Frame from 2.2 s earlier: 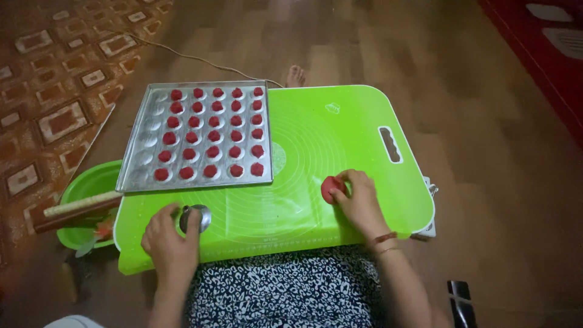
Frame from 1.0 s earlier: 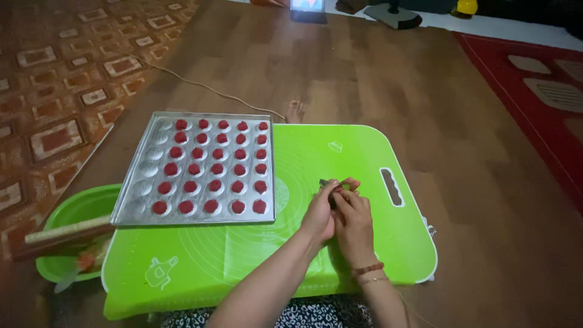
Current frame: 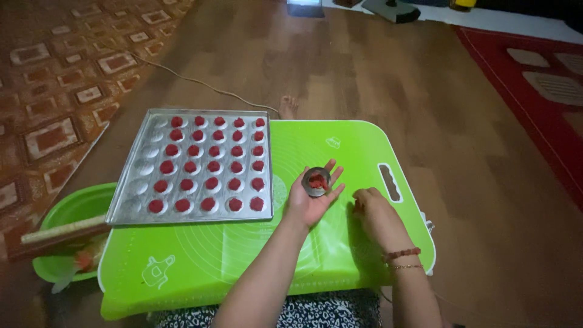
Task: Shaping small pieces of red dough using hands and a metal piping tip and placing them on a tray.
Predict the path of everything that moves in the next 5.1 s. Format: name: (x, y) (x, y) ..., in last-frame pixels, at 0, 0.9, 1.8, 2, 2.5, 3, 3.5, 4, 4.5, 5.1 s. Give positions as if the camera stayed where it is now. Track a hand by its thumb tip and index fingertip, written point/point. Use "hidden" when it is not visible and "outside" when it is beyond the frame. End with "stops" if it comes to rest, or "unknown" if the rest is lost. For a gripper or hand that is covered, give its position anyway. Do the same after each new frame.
metal piping tip: (316, 181) (329, 188) (329, 180) (325, 180) (327, 184) (326, 182) (325, 183) (328, 185) (341, 186) (354, 198)
lump of red dough: (358, 207) hidden hidden hidden hidden hidden hidden hidden hidden (337, 193)
small red dough piece: hidden hidden hidden hidden hidden hidden (315, 176) (316, 176) (317, 182) (327, 185)
left hand: (304, 168)/(319, 165) (326, 174)/(339, 178) (339, 178)/(341, 185) (336, 176)/(341, 185) (337, 176)/(344, 185) (328, 172)/(339, 177) (333, 176)/(340, 182) (336, 178)/(345, 184) (331, 181)/(341, 182) (334, 190)/(339, 184)
right hand: (360, 214)/(355, 198) (333, 194)/(331, 183) (341, 191)/(341, 187) (337, 193)/(335, 187) (338, 196)/(338, 190) (336, 188)/(338, 185) (335, 183)/(340, 185) (339, 185)/(345, 186) (338, 192)/(335, 184) (370, 185)/(368, 182)

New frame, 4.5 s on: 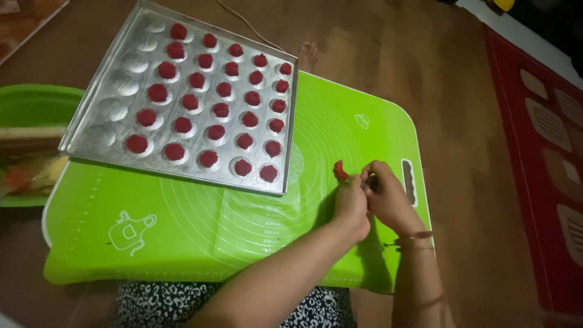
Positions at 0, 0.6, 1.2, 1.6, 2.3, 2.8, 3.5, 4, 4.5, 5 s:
metal piping tip: (366, 183) (373, 198) (370, 219) (346, 233) (298, 229) (300, 234) (299, 237) (299, 240) (263, 267) (142, 284)
small red dough piece: (340, 170) (345, 176) (353, 188) (353, 188) (356, 192) (353, 192) (348, 191) (348, 191) (364, 198) (208, 135)
left hand: (354, 173)/(364, 178) (353, 184)/(359, 179) (356, 202)/(378, 202) (333, 223)/(350, 227) (292, 211)/(313, 216) (295, 214)/(315, 217) (294, 218)/(314, 221) (294, 221)/(315, 224) (255, 262)/(280, 259) (129, 278)/(163, 265)
right hand: (363, 189)/(362, 180) (408, 195)/(410, 193) (400, 221)/(403, 216) (362, 241)/(358, 227) (355, 209)/(350, 184) (354, 201)/(357, 195) (358, 208)/(363, 202) (380, 204)/(382, 202) (361, 209)/(383, 173) (206, 156)/(216, 87)

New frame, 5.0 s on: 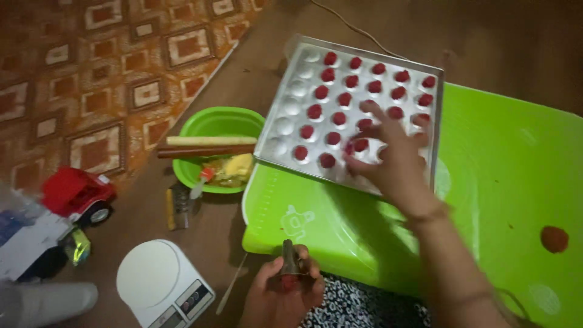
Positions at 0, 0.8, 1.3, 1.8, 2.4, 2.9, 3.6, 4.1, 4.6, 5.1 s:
metal piping tip: (290, 266) (234, 267) (407, 214) (491, 185) (497, 193) (489, 194) (490, 199) (494, 199) (497, 200) (499, 199)
lump of red dough: (554, 239) (549, 238) (547, 237) (521, 232) stops
small red dough piece: (350, 149) (280, 149) stops
left hand: (281, 259)/(304, 254) (226, 254)/(246, 241) (397, 194)/(420, 198) (482, 166)/(505, 174) (488, 173)/(510, 181) (477, 176)/(497, 182) (478, 182)/(502, 188) (486, 180)/(510, 188) (490, 180)/(513, 190) (494, 179)/(511, 188)
right hand: (347, 167)/(362, 108) (473, 171)/(486, 143) (545, 255)/(550, 241) (581, 273)/(553, 238) (509, 195)/(519, 195) (498, 206)/(501, 184) (493, 209)/(501, 195) (500, 204)/(506, 194) (499, 202)/(507, 195) (500, 197)/(509, 196)

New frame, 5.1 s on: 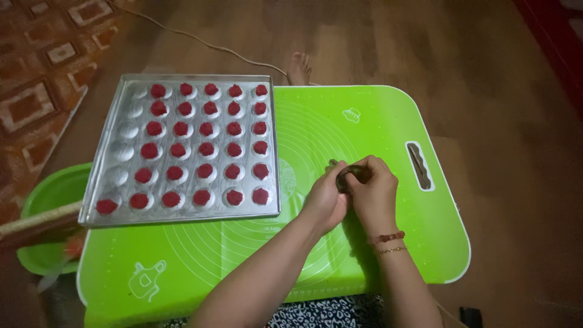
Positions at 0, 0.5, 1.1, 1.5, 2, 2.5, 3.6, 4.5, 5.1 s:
metal piping tip: (347, 178) (336, 161) (339, 167) (342, 169) (336, 171) (336, 171) (349, 241) (242, 289) (231, 291)
small red dough piece: hidden (327, 155) (322, 157) (316, 162) (317, 164) (319, 162) (324, 209) (331, 205) (338, 211)
left hand: (340, 161)/(354, 165) (342, 157)/(348, 156) (343, 159)/(356, 163) (336, 160)/(354, 166) (337, 162)/(353, 166) (332, 161)/(346, 165) (335, 217)/(349, 215) (240, 264)/(274, 251) (232, 265)/(264, 252)
right hand: (347, 177)/(352, 174) (346, 164)/(352, 164) (358, 167)/(361, 169) (347, 175)/(345, 169) (346, 173)/(345, 166) (361, 168)/(357, 167) (390, 183)/(384, 168) (318, 218)/(345, 179) (322, 207)/(348, 170)

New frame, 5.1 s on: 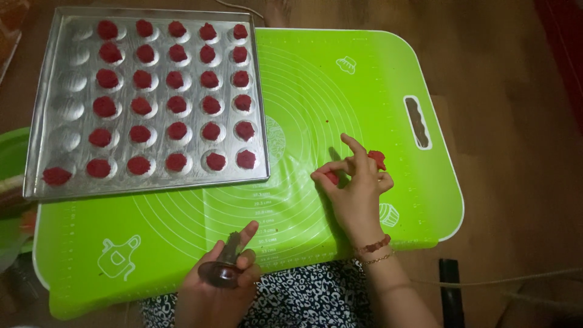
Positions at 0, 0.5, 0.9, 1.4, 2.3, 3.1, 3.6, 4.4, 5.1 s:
metal piping tip: (222, 268) (200, 270) (161, 288) outside (118, 296) (353, 134) (354, 143) (346, 132) (339, 144)
lump of red dough: (376, 159) hidden hidden hidden (386, 161) (368, 153) (352, 146) (351, 149) (350, 151)
small red dough piece: (332, 178) (328, 179) (336, 183) (81, 138) (67, 145) stops
small red dough piece: hidden hidden hidden hidden hidden hidden hidden (330, 126) (320, 135)
left hand: (220, 241)/(254, 225) (199, 247)/(231, 227) (155, 264)/(188, 239) (29, 327)/(68, 284) (106, 272)/(139, 245) (338, 117)/(358, 120) (341, 125)/(354, 128) (354, 121)/(358, 127) (339, 132)/(352, 136)
right hand: (314, 174)/(342, 133) (332, 206)/(332, 166) (331, 200)/(334, 178) (83, 152)/(78, 131) (385, 182)/(385, 156) (361, 157)/(352, 138) (353, 147)/(349, 131) (361, 135)/(363, 136) (360, 148)/(351, 133)

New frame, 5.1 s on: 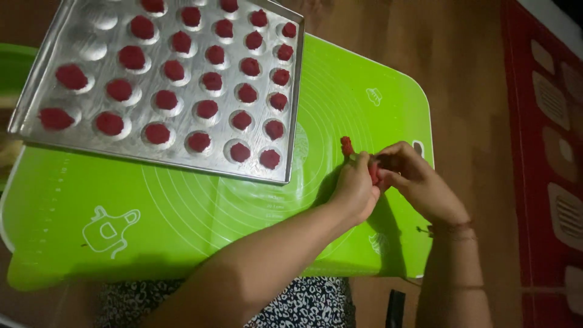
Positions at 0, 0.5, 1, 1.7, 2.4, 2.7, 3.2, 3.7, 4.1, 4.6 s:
metal piping tip: (363, 161) (368, 159) (367, 157) (373, 162) (369, 158) (370, 158) (385, 179) (384, 180) (355, 306) (264, 288)
lump of red dough: (373, 171) (377, 171) (382, 170) (382, 176) (379, 174) (380, 179) (381, 187) (383, 188) (347, 320) hidden
small red dough piece: (347, 146) (350, 143) (355, 143) (354, 146) (352, 143) (354, 142) (353, 154) (349, 158) stops
left hand: (365, 149)/(376, 157) (369, 148)/(379, 155) (374, 153)/(385, 163) (371, 154)/(383, 158) (372, 149)/(384, 157) (372, 152)/(383, 158) (371, 164)/(386, 167) (369, 166)/(383, 166) (354, 278)/(387, 282) (258, 281)/(293, 270)
right hand: (383, 171)/(380, 155) (380, 166)/(382, 154) (385, 164)/(389, 164) (383, 170)/(386, 162) (381, 171)/(382, 163) (385, 166)/(385, 164) (425, 148)/(417, 132) (435, 171)/(427, 149) (378, 198)/(373, 155) (359, 188)/(355, 153)

